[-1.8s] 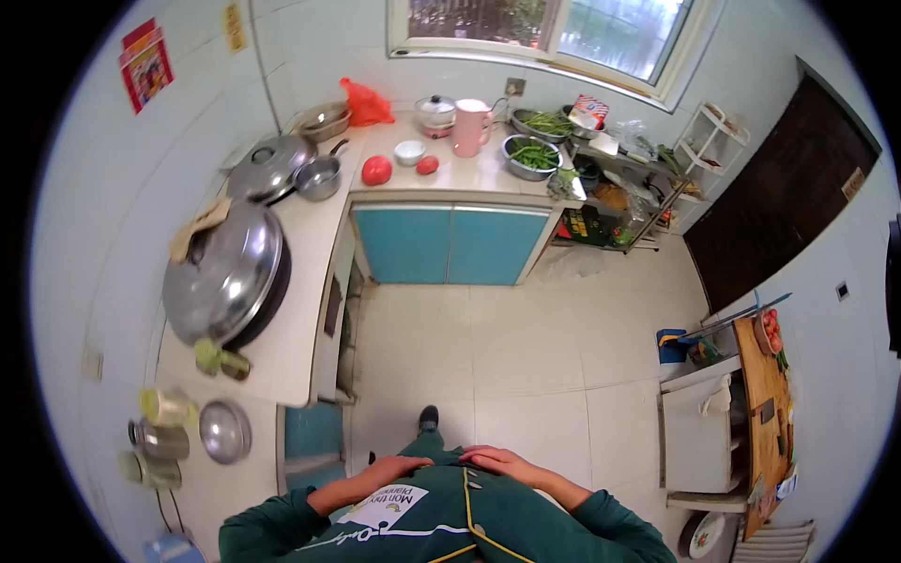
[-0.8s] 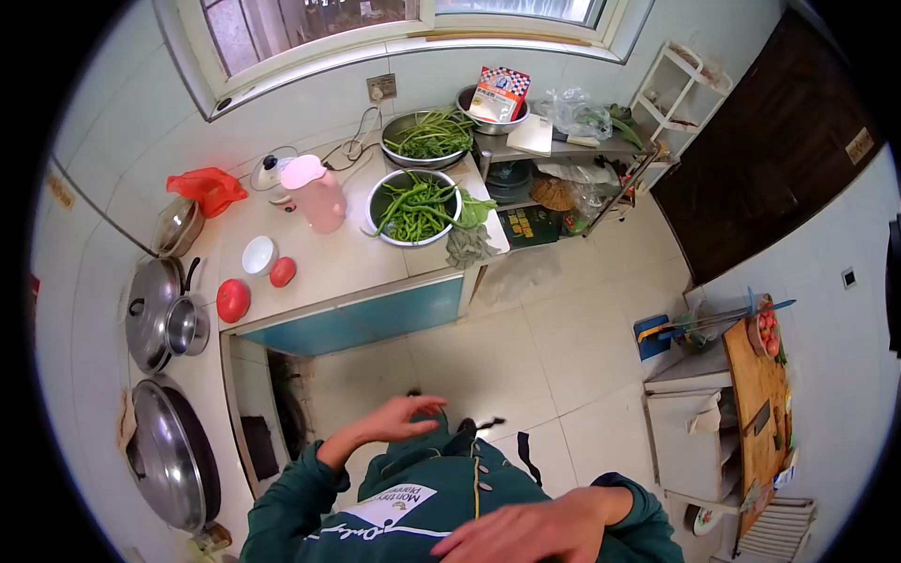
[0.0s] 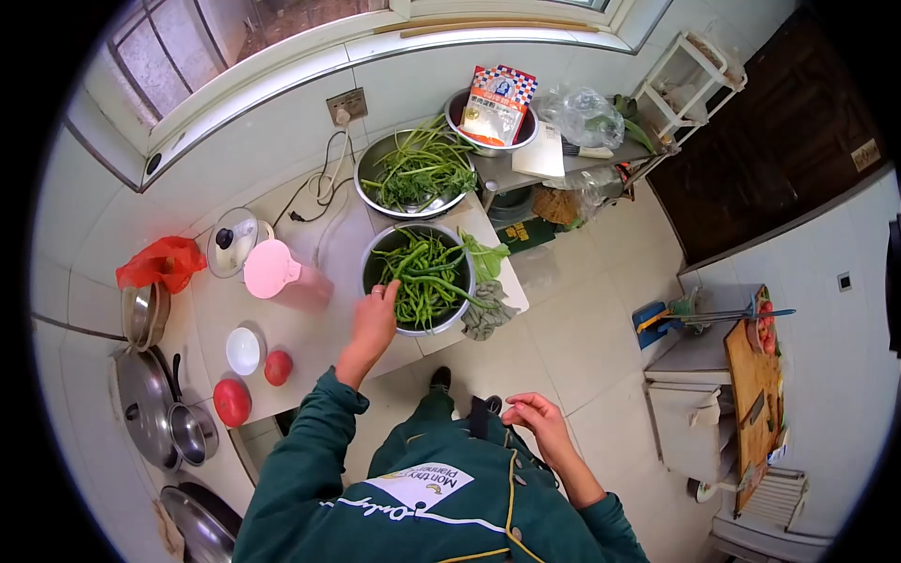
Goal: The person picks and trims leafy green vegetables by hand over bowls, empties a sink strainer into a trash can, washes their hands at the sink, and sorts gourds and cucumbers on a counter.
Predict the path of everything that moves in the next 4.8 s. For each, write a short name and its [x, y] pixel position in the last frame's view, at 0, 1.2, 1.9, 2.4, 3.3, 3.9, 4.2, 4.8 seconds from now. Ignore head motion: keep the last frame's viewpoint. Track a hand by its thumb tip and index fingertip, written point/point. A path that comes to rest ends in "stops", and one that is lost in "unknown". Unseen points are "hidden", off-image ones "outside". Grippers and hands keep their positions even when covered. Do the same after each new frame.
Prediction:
bunch of leafy celery stalks: [420, 169] [431, 153] [435, 168] [430, 163] [414, 119] [416, 166] [410, 171] [415, 164]
left hand: [391, 312]/[393, 283] [410, 137]/[412, 134] [442, 176]/[421, 139] [421, 154]/[413, 141] [407, 110]/[411, 105] [407, 154]/[410, 128] [375, 156]/[383, 136] [394, 164]/[396, 159]
right hand: [520, 403]/[511, 400] [583, 287]/[574, 288] [538, 274]/[530, 275] [532, 273]/[525, 274] [529, 295]/[521, 295] [523, 299]/[515, 299] [512, 270]/[506, 269] [448, 162]/[447, 161]

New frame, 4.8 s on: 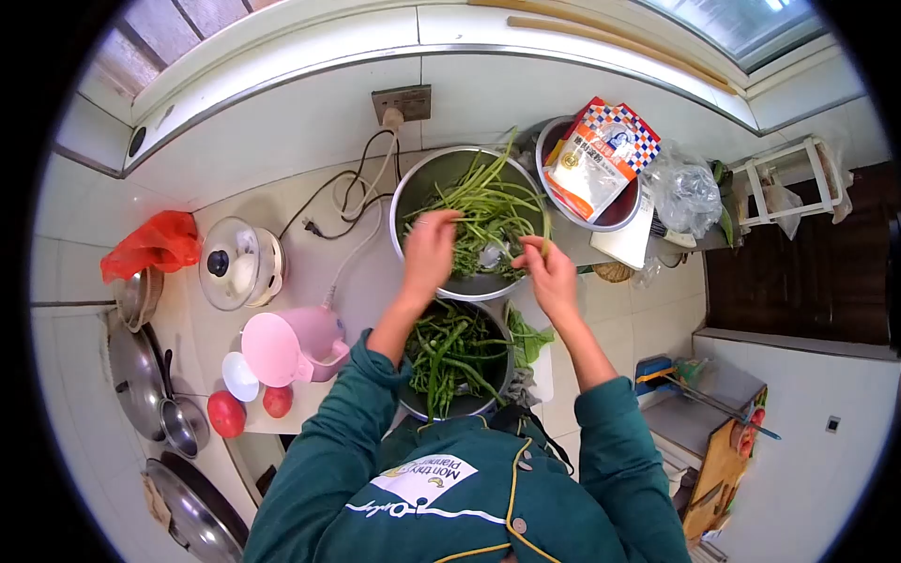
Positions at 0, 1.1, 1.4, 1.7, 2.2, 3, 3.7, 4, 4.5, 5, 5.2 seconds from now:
bunch of leafy celery stalks: [476, 214] [481, 222] [482, 246] [486, 257] [478, 248] [443, 251] [435, 248] stops
left hand: [450, 227]/[455, 217] [485, 231]/[475, 210] [482, 254]/[470, 246] [483, 274]/[478, 263] [491, 284]/[471, 243] [422, 251]/[418, 250] [421, 273]/[421, 273] [421, 279]/[419, 285] stops
right hand: [523, 249]/[521, 240] [503, 215]/[503, 207] [514, 230]/[510, 230] [504, 238]/[491, 235] [472, 252]/[465, 242] [518, 189]/[525, 190] [481, 187]/[483, 187] [461, 184]/[458, 175] [456, 187]/[464, 174] [460, 169]/[462, 164] [468, 179]/[471, 172]

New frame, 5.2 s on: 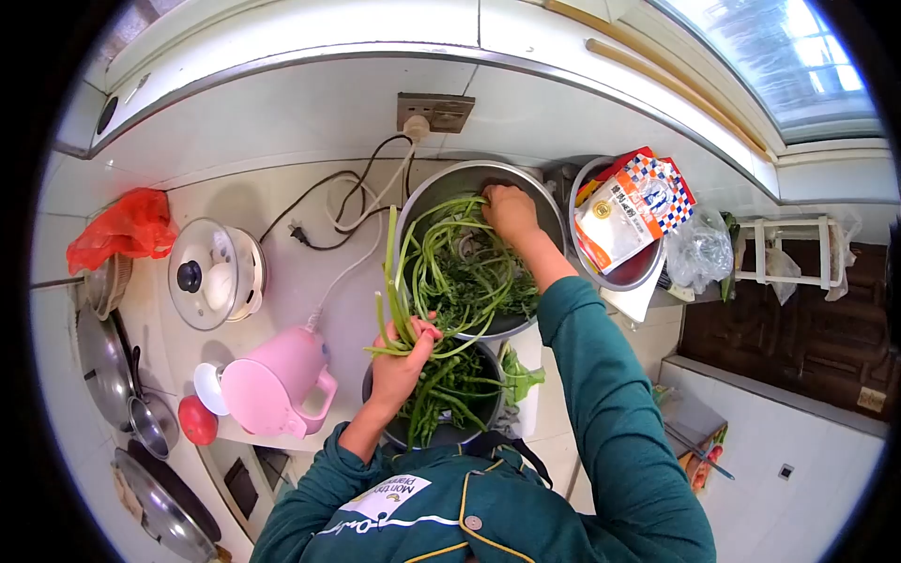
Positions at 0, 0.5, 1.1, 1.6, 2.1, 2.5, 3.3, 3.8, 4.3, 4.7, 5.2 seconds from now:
bunch of leafy celery stalks: [436, 289] [437, 287] [436, 285] [434, 284] [437, 286] [434, 280] [462, 300] [465, 301] [480, 301] [487, 317] [482, 320]
thin green scallion strands: hidden hidden hidden hidden hidden hidden [658, 193] [624, 241] [645, 302] stops
left hand: [430, 332]/[422, 336] [431, 330]/[422, 335] [429, 329]/[423, 337] [431, 328]/[423, 338] [437, 335]/[434, 336] [431, 333]/[428, 338] [441, 330]/[431, 308] [443, 322]/[435, 320] [485, 305]/[477, 289] [506, 329]/[508, 321] [502, 340]/[510, 338]
right hand: [487, 204]/[492, 195] [486, 207]/[492, 194] [486, 215]/[490, 201] [483, 200]/[487, 191] [474, 201]/[470, 196] [477, 200]/[479, 195] [693, 211]/[697, 208] [639, 264]/[640, 266] [481, 335]/[496, 275] [500, 323]/[477, 294] [507, 313]/[507, 297]

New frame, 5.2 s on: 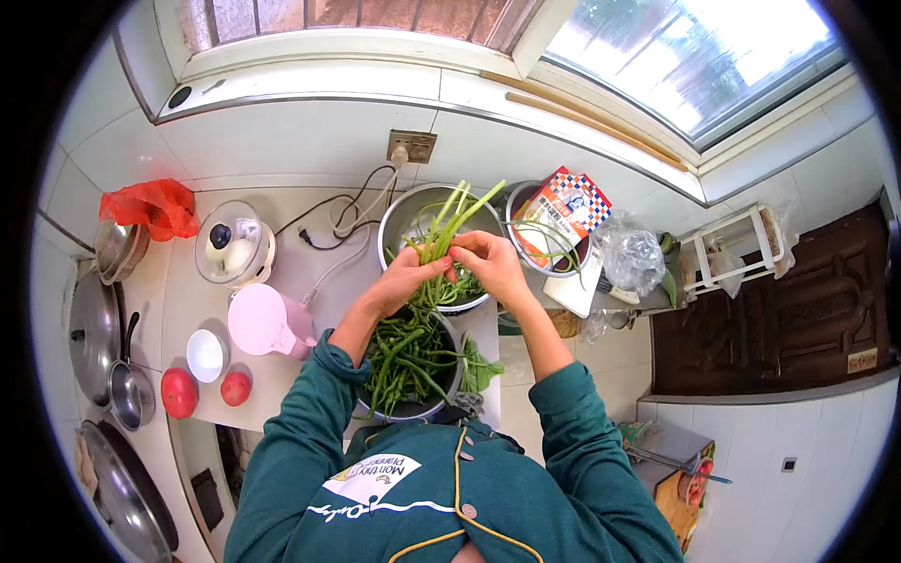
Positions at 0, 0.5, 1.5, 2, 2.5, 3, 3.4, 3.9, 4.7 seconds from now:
bunch of leafy celery stalks: [436, 253] [448, 250] [450, 248] [455, 250] [463, 258] [458, 245] [466, 267] [461, 259] [449, 257]
left hand: [450, 260]/[456, 265] [461, 259]/[469, 255] [463, 249]/[468, 242] [448, 254]/[449, 243] [429, 272]/[438, 266] [422, 277]/[425, 277] [432, 254]/[440, 259] [404, 213]/[426, 211] [418, 195]/[443, 190]
right hand: [454, 249]/[454, 244] [471, 223]/[472, 214] [470, 227]/[482, 209] [492, 216]/[487, 216] [518, 199]/[506, 206] [539, 189]/[529, 191] [483, 186]/[474, 185] [493, 185]/[474, 200] [435, 212]/[436, 218]

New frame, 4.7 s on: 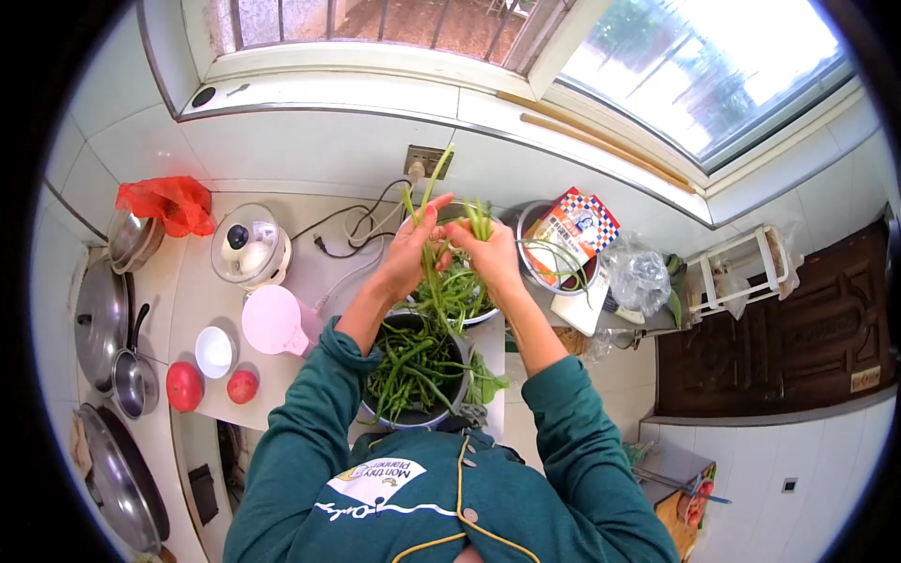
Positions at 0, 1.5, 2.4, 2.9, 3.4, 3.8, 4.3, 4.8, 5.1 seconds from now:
bunch of leafy celery stalks: [462, 270] [454, 263] [461, 263] [520, 226] [520, 193] [509, 198] [510, 200] [480, 242] [477, 264]
left hand: [435, 209]/[459, 206] [425, 196]/[450, 182] [460, 234]/[468, 260] [415, 224]/[422, 224] [480, 260]/[465, 216] [457, 236]/[462, 231] [429, 277]/[430, 260] [432, 248]/[430, 247] [429, 223]/[428, 221]
right hand: [451, 226]/[451, 232] [436, 232]/[443, 232] [455, 218]/[455, 224] [589, 152]/[577, 166] [619, 153]/[606, 151] [621, 166]/[609, 159] [637, 172]/[624, 162] [476, 214]/[478, 208] [474, 230]/[477, 233]

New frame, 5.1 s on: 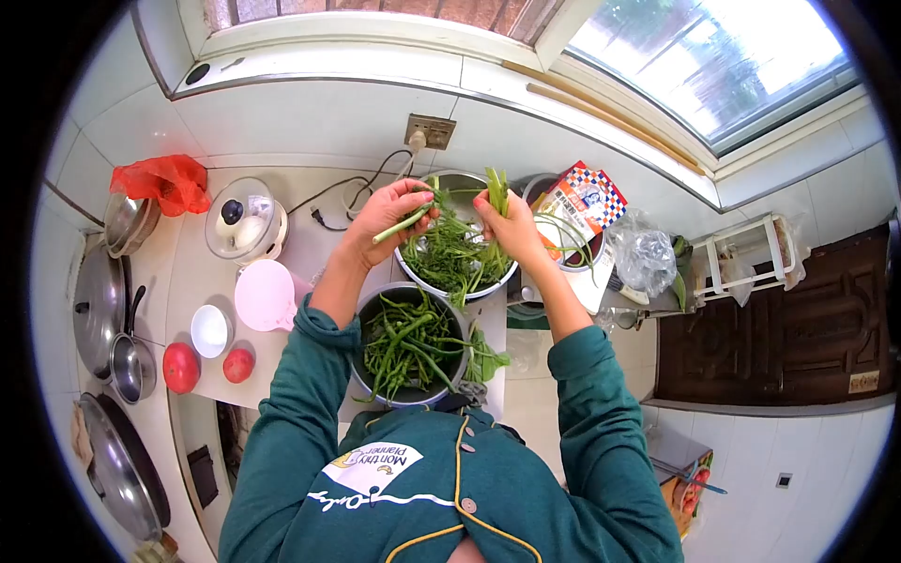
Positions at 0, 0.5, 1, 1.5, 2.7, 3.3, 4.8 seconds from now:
bunch of leafy celery stalks: [479, 236] [478, 217] [491, 242] [513, 203] [532, 207] [498, 241] [483, 226]
left hand: [429, 192]/[428, 191] [487, 153]/[489, 144] [475, 292]/[475, 281] [399, 245]/[403, 229] [425, 239]/[422, 231] [473, 230]/[478, 201] [488, 187]/[486, 183]
right hand: [477, 201]/[480, 204] [462, 212]/[457, 221] [491, 196]/[490, 197] [579, 168]/[578, 166] [559, 166]/[550, 170] [507, 199]/[495, 204] [482, 201]/[475, 198]

